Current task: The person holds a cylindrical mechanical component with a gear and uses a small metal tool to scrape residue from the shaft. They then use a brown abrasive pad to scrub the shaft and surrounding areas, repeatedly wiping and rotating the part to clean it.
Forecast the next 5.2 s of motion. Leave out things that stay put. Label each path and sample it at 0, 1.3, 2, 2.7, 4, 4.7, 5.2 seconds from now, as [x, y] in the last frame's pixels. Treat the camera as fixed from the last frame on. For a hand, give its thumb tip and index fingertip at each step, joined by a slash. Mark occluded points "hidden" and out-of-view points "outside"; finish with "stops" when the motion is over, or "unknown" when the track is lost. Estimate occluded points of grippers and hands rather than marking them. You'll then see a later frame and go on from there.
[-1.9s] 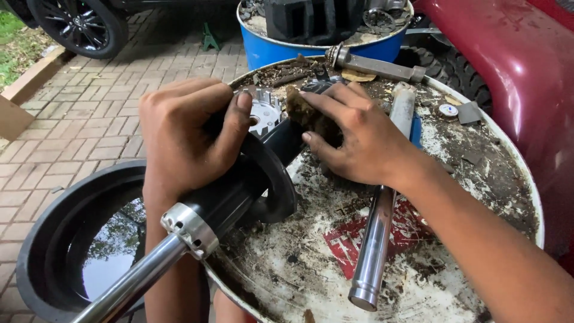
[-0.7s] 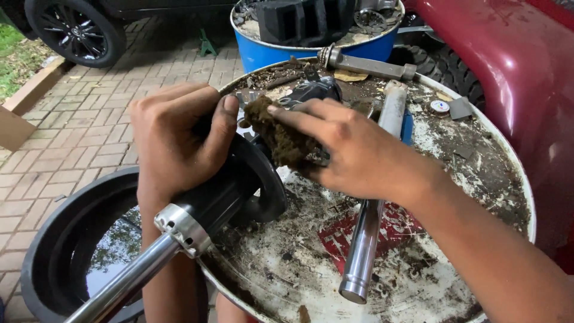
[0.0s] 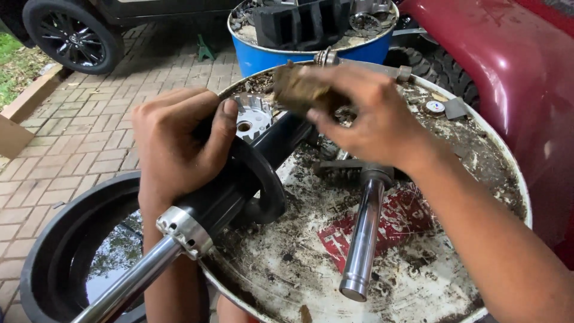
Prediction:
brown abrasive pad: [303, 90] [322, 107] [327, 138] [315, 105] [303, 112] [298, 116] [279, 157]
right hand: [311, 111]/[302, 77] [331, 129]/[325, 115] [335, 160]/[331, 157] [323, 129]/[300, 102] [307, 116]/[314, 54] [294, 126]/[297, 98] [271, 165]/[261, 142]

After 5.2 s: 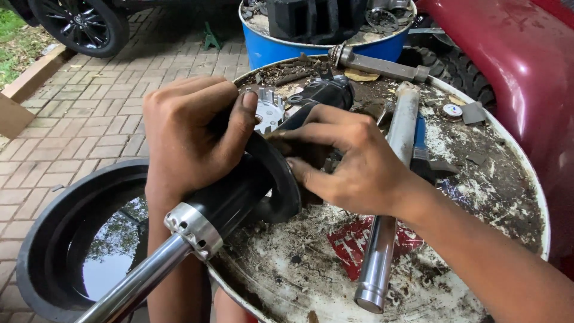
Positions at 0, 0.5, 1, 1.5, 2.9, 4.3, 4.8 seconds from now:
brown abrasive pad: [296, 154] [339, 92] [323, 114] [296, 142] [319, 195] [310, 189] [300, 158]
right hand: [287, 163]/[278, 138] [336, 101]/[348, 67] [316, 125]/[311, 109] [292, 160]/[278, 132] [302, 190]/[277, 173] [313, 219]/[300, 208] [295, 165]/[285, 137]

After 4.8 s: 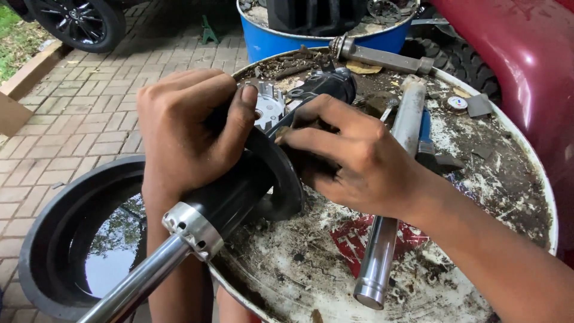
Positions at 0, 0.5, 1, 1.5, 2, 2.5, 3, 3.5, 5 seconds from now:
brown abrasive pad: [300, 154] [304, 133] [334, 105] [333, 104] [323, 116] [296, 145] stops
right hand: [295, 162]/[284, 132] [304, 137]/[297, 117] [335, 109]/[327, 90] [323, 116]/[328, 82] [309, 130]/[316, 117] [303, 181]/[282, 139] [305, 190]/[282, 126] [297, 183]/[283, 118] [298, 187]/[281, 118]

